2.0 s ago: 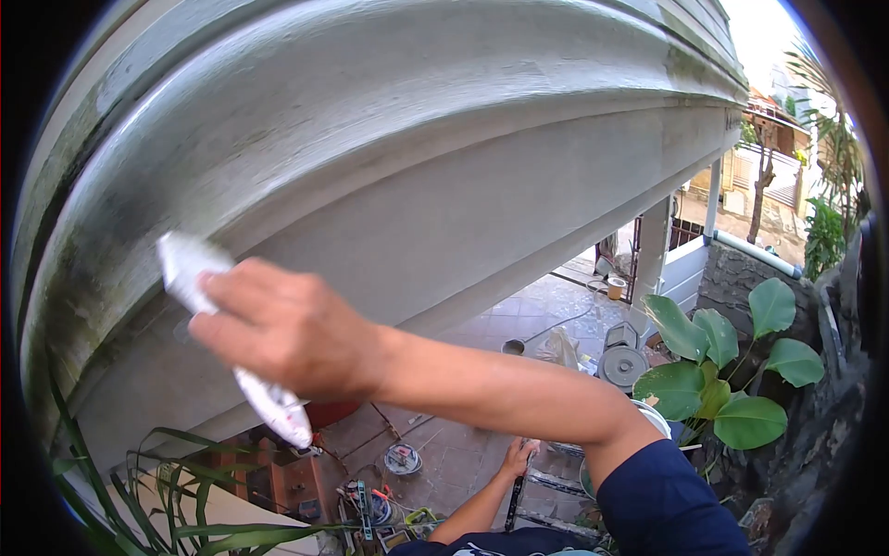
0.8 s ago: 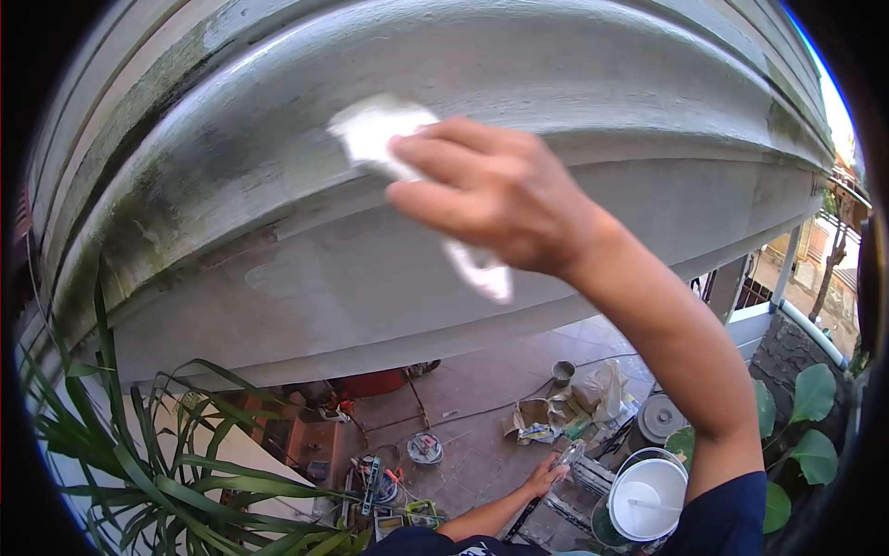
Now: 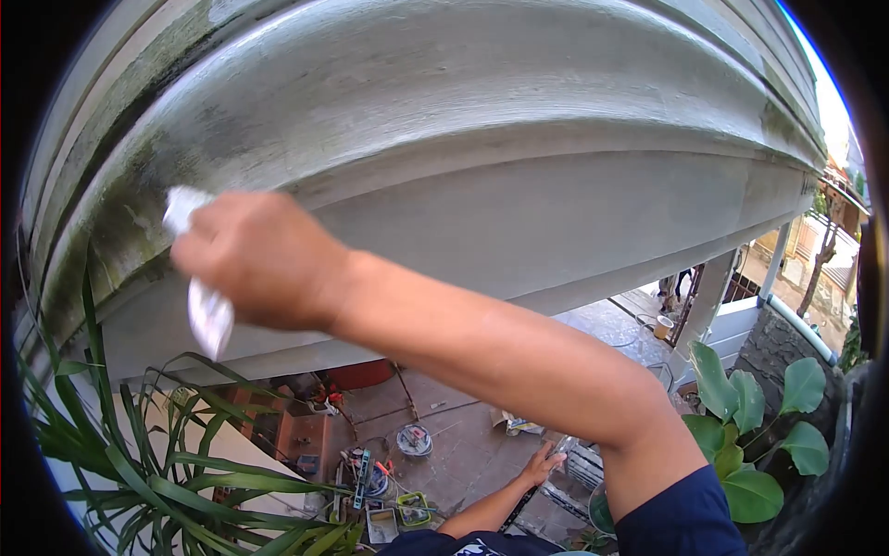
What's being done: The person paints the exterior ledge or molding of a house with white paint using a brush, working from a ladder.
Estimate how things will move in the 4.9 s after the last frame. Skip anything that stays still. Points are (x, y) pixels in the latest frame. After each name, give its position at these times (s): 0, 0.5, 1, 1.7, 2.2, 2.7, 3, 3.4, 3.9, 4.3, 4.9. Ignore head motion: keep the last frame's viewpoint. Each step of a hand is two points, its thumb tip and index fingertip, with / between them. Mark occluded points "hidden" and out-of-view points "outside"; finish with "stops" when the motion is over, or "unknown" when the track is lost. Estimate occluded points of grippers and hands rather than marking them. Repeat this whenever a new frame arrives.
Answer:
white paint-covered paintbrush: (201, 264) (713, 167) (343, 246) (474, 250) (678, 202) (361, 290) (563, 212) (678, 170) (691, 174) (747, 164) (318, 211)
right hand: (223, 270)/(230, 258) (700, 154)/(703, 143) (347, 264)/(342, 250) (491, 278)/(491, 258) (677, 206)/(671, 197) (372, 310)/(382, 290) (565, 226)/(560, 210) (663, 172)/(668, 158) (686, 179)/(686, 167) (743, 154)/(744, 150) (319, 210)/(314, 197)

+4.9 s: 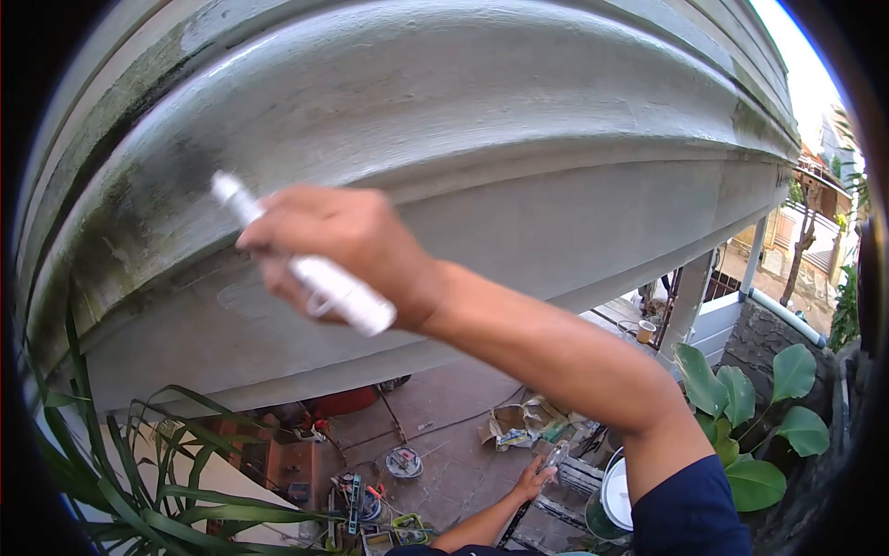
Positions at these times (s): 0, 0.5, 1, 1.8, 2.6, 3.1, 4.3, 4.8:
white paint-covered paintbrush: (289, 250) (680, 102) (396, 103) (216, 275) (498, 220) (687, 187) (696, 522) (689, 508)
right hand: (289, 249)/(284, 237) (658, 95)/(657, 81) (373, 117)/(362, 108) (251, 274)/(253, 256) (497, 221)/(499, 211) (681, 187)/(683, 177) (697, 529)/(701, 524) (687, 511)/(689, 506)

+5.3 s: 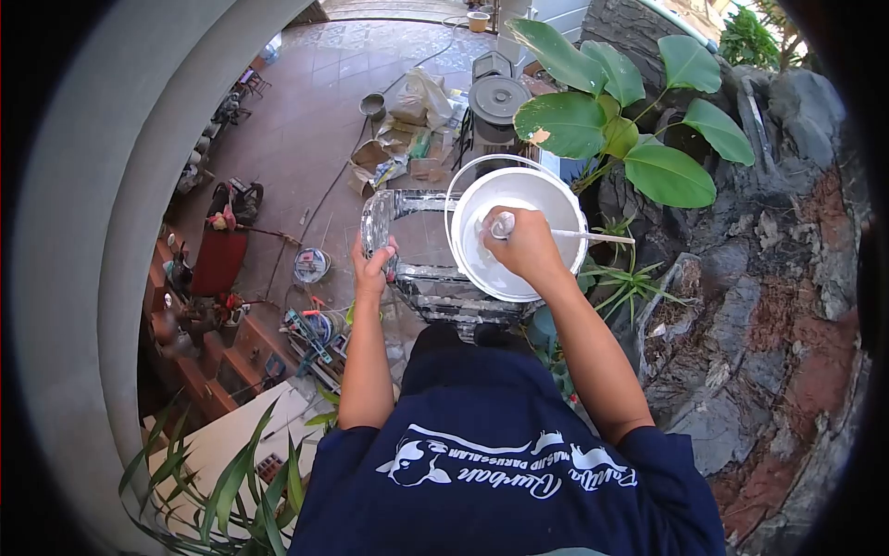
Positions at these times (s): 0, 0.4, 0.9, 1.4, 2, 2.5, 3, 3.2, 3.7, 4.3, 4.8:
white paint-covered paintbrush: (499, 229) (508, 225) (520, 223) (525, 239) (524, 227) (546, 225) (551, 223) (548, 222) (521, 229) (577, 222) hidden
left hand: (387, 250)/(385, 233) (387, 251)/(385, 232) (388, 252)/(385, 234) (386, 249)/(382, 232) (388, 253)/(384, 230) (386, 252)/(385, 231) (386, 252)/(387, 236) (386, 253)/(387, 234) (388, 250)/(385, 235) (393, 249)/(384, 227) (401, 235)/(387, 211)
right hand: (487, 237)/(489, 226) (497, 228)/(501, 222) (515, 216)/(515, 213) (520, 230)/(522, 223) (524, 224)/(525, 216) (566, 225)/(562, 212) (581, 231)/(576, 216) (579, 230)/(574, 216) (524, 226)/(529, 217) (605, 242)/(599, 220) unknown

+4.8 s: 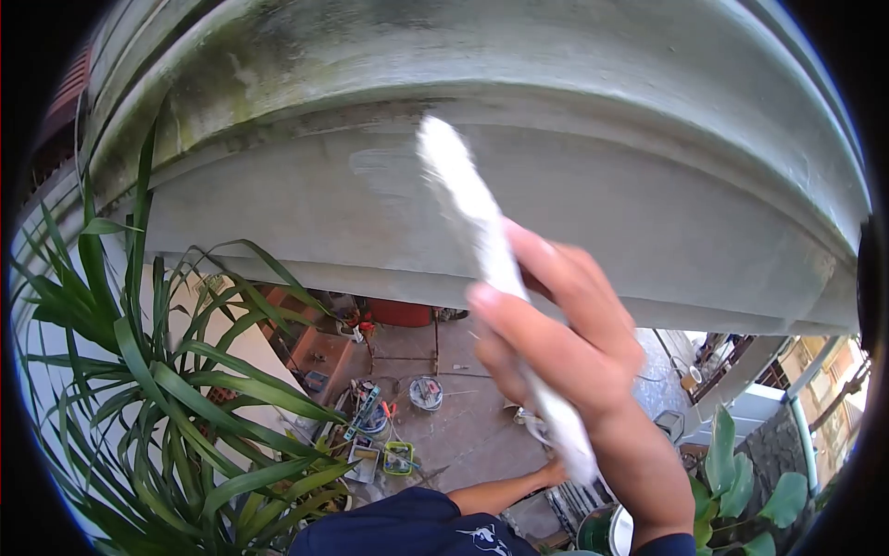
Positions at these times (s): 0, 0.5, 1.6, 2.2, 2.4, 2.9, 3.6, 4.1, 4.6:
white paint-covered paintbrush: (497, 271) (564, 173) (682, 230) (397, 183) (657, 183) (409, 197) (390, 218) (753, 229) (437, 77)
right hand: (486, 320)/(485, 293) (557, 196)/(557, 170) (667, 235)/(666, 222) (424, 212)/(432, 189) (641, 200)/(645, 187) (418, 231)/(421, 218) (412, 249)/(415, 233) (734, 209)/(736, 200) (400, 101)/(404, 76)

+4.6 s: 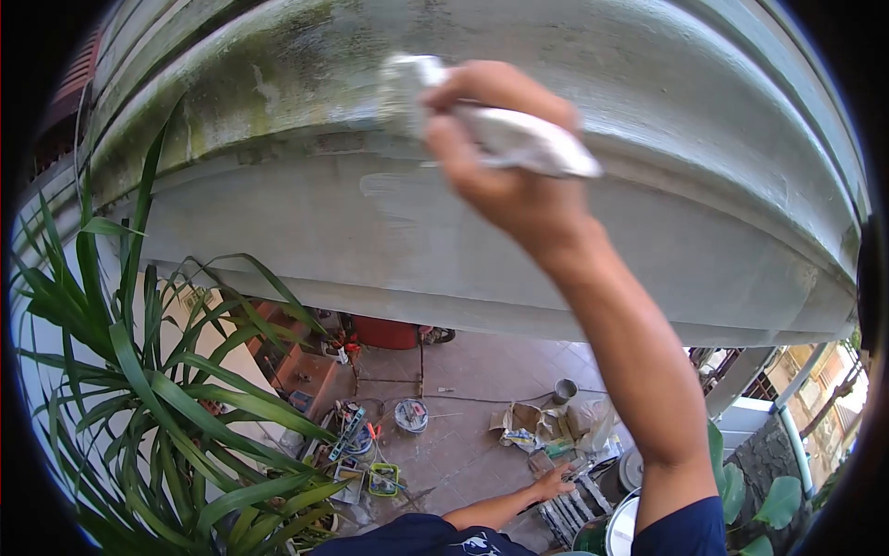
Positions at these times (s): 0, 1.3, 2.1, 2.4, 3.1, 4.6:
white paint-covered paintbrush: (472, 118) (793, 199) (760, 183) (790, 240) (647, 212) (392, 244)
right hand: (438, 136)/(445, 114) (785, 194)/(785, 185) (755, 176)/(753, 172) (786, 230)/(786, 217) (641, 207)/(643, 190) (399, 246)/(412, 234)

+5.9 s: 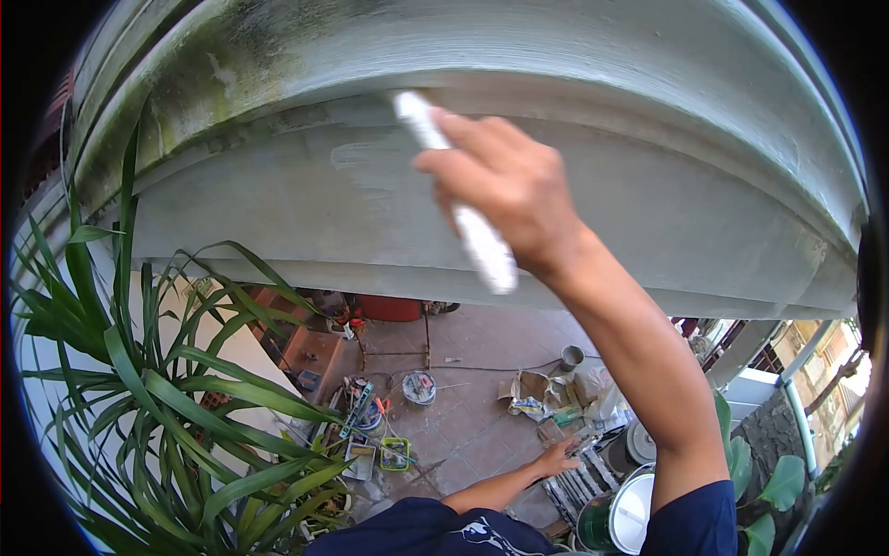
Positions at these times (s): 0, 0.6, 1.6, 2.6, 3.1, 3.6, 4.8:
white paint-covered paintbrush: (449, 181) (602, 235) (540, 214) (612, 257) (352, 198) (695, 245) (585, 217)
right hand: (448, 182)/(452, 169) (598, 237)/(600, 213) (541, 215)/(531, 192) (585, 282)/(596, 281) (349, 230)/(353, 220) (687, 253)/(695, 254) (571, 207)/(578, 194)

